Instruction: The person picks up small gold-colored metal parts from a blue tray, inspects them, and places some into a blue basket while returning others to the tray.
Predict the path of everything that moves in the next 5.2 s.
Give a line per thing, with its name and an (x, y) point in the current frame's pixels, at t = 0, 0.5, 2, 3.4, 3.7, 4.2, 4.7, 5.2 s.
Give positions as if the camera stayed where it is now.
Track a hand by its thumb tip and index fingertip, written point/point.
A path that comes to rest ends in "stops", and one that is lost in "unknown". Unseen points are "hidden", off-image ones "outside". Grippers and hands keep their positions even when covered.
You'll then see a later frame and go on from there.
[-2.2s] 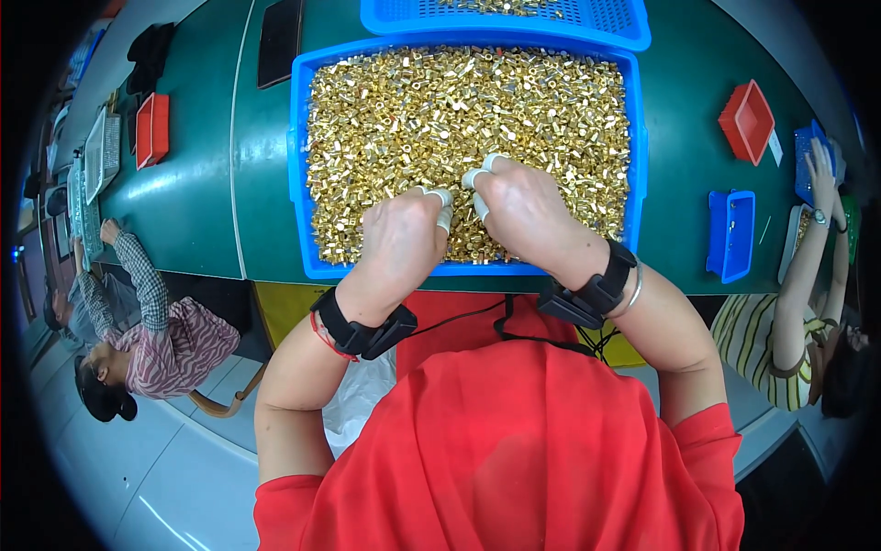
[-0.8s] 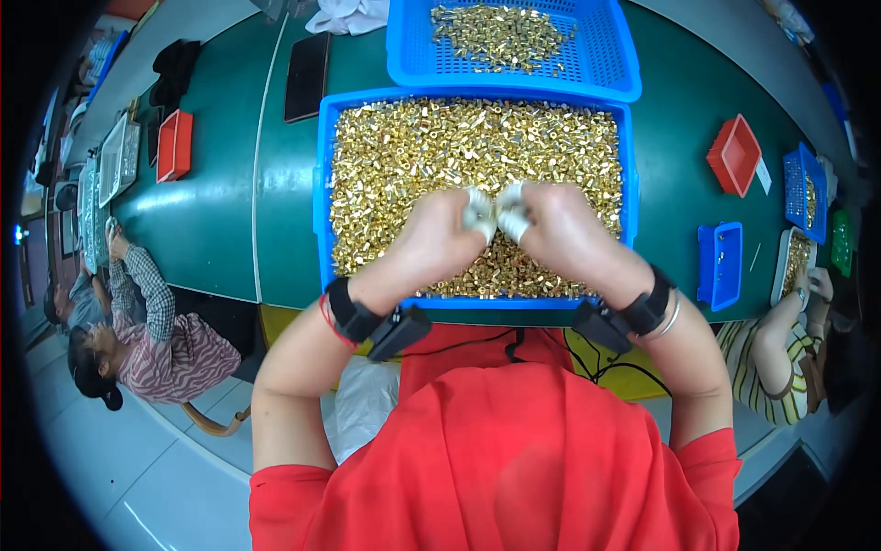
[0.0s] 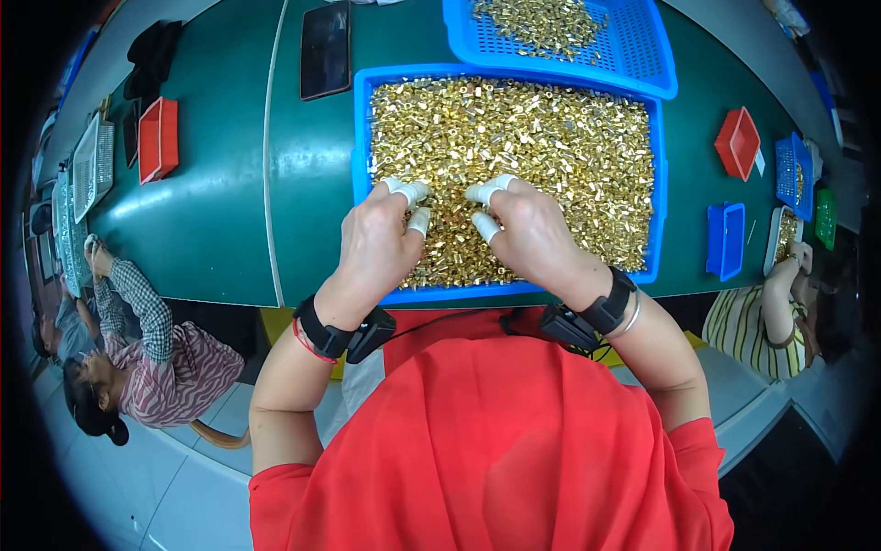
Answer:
small gold metal part: hidden hidden hidden hidden (434, 185) (469, 165) (500, 165) (529, 152)
left hand: (419, 215)/(422, 195) (419, 216)/(418, 197) (450, 205)/(462, 187) (425, 200)/(422, 190) (427, 199)/(423, 187) (458, 178)/(453, 162) (491, 173)/(491, 158) (523, 165)/(531, 142)
right hand: (483, 218)/(474, 197) (466, 200)/(462, 186) (477, 209)/(471, 185) (455, 188)/(445, 173) (452, 192)/(444, 176) (478, 177)/(466, 157) (506, 182)/(494, 166) (535, 159)/(517, 155)

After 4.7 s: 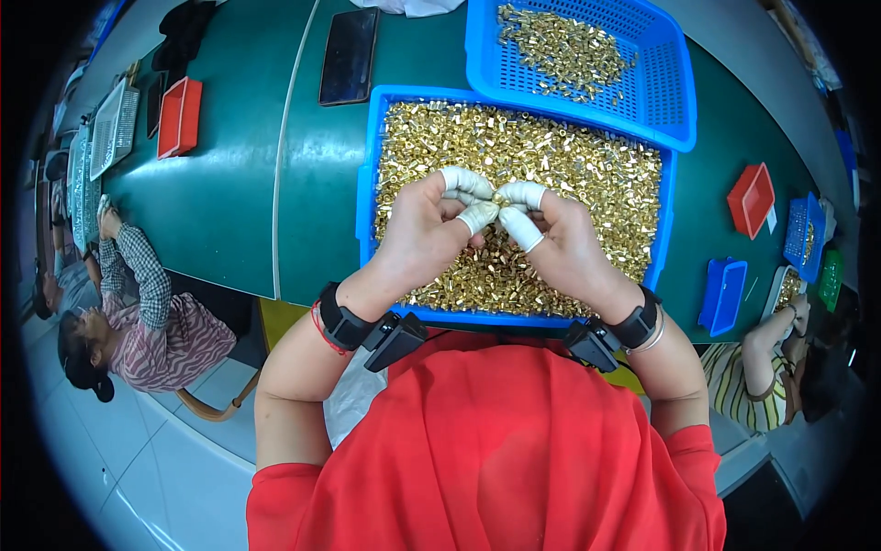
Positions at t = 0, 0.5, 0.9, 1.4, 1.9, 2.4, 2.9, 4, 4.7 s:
small gold metal part: (498, 202) (529, 194) (561, 168) (549, 163) hidden hidden hidden hidden hidden
left hand: (488, 210)/(491, 194) (520, 207)/(532, 186) (542, 171)/(551, 159) (532, 166)/(547, 158) (559, 69)/(559, 58) (435, 227)/(434, 210) (468, 220)/(473, 204) (528, 227)/(529, 199) (402, 150)/(404, 127)
right hand: (502, 221)/(493, 202) (533, 202)/(517, 195) (573, 171)/(552, 159) (563, 173)/(555, 147) (580, 80)/(578, 61) (514, 225)/(507, 208) (498, 220)/(491, 196) (604, 89)/(581, 89) (467, 140)/(463, 119)

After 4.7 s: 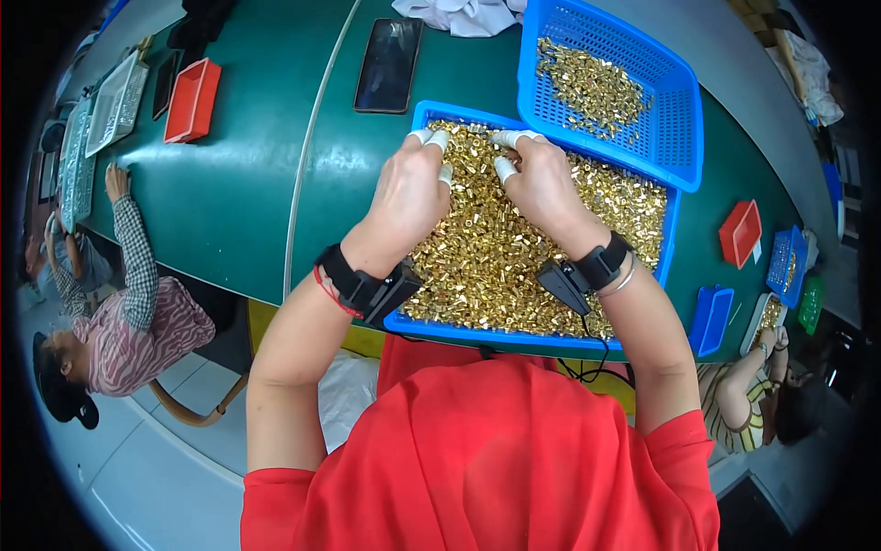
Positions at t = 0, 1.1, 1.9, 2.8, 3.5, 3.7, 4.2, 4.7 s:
small gold metal part: hidden hidden (494, 206) (543, 282) (466, 296) (462, 293) (507, 271) (573, 251)
small gold metal part: hidden hidden hidden hidden hidden hidden (463, 271) (548, 249)
left hand: (441, 167)/(444, 144) (467, 173)/(465, 162) (476, 208)/(477, 197) (520, 283)/(533, 276) (437, 288)/(458, 285) (436, 286)/(456, 283) (463, 254)/(476, 231) (546, 259)/(549, 211)
right hand: (501, 164)/(499, 143) (491, 184)/(496, 163) (493, 221)/(496, 198) (547, 293)/(547, 270) (466, 309)/(469, 282) (462, 304)/(465, 280) (510, 282)/(509, 261) (576, 262)/(575, 240)

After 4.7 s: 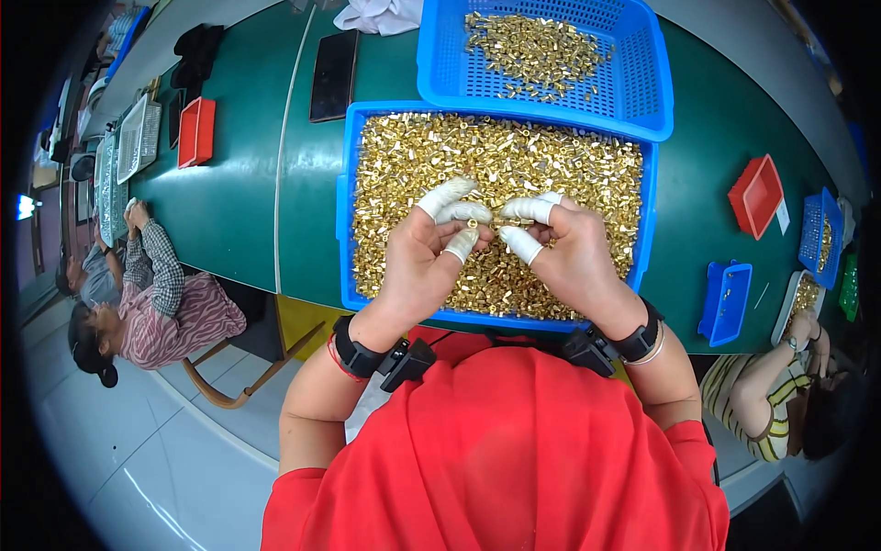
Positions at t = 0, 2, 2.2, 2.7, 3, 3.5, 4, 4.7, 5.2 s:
small gold metal part: (507, 223) (578, 112) (578, 111) hidden hidden hidden hidden hidden hidden
left hand: (472, 234)/(469, 183) (526, 132)/(527, 112) (508, 154)/(514, 135) (411, 214)/(419, 195) (377, 230)/(382, 212) (371, 258)/(375, 242) (384, 254)/(383, 237) (391, 255)/(390, 243) (390, 247)/(386, 242)
right hand: (511, 235)/(507, 211) (583, 90)/(555, 80) (583, 90)/(556, 82) (578, 72)/(573, 61) (568, 79)/(565, 67) (481, 187)/(476, 169) (412, 238)/(407, 219) (416, 241)/(408, 223) (417, 246)/(416, 233)

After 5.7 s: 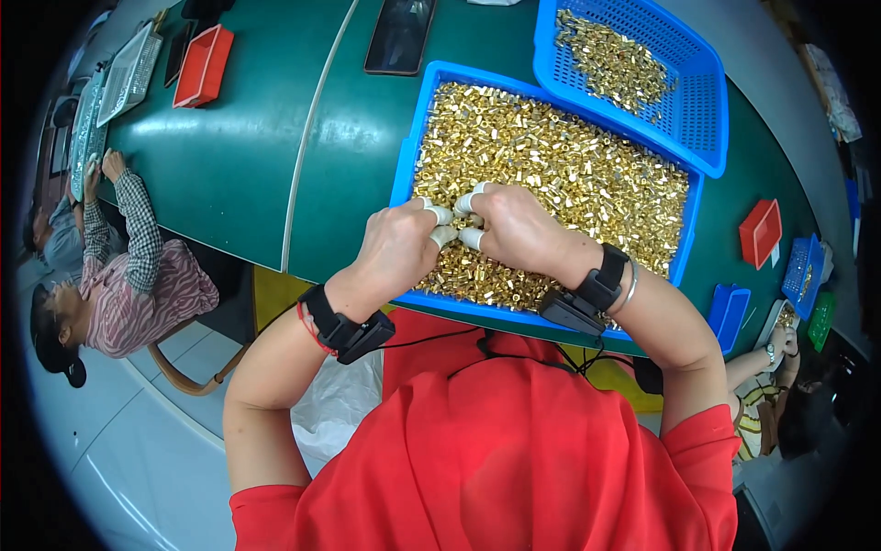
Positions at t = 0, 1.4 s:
left hand: (441, 233)/(441, 222) (636, 142)/(643, 126)
right hand: (473, 234)/(473, 218) (680, 110)/(664, 101)

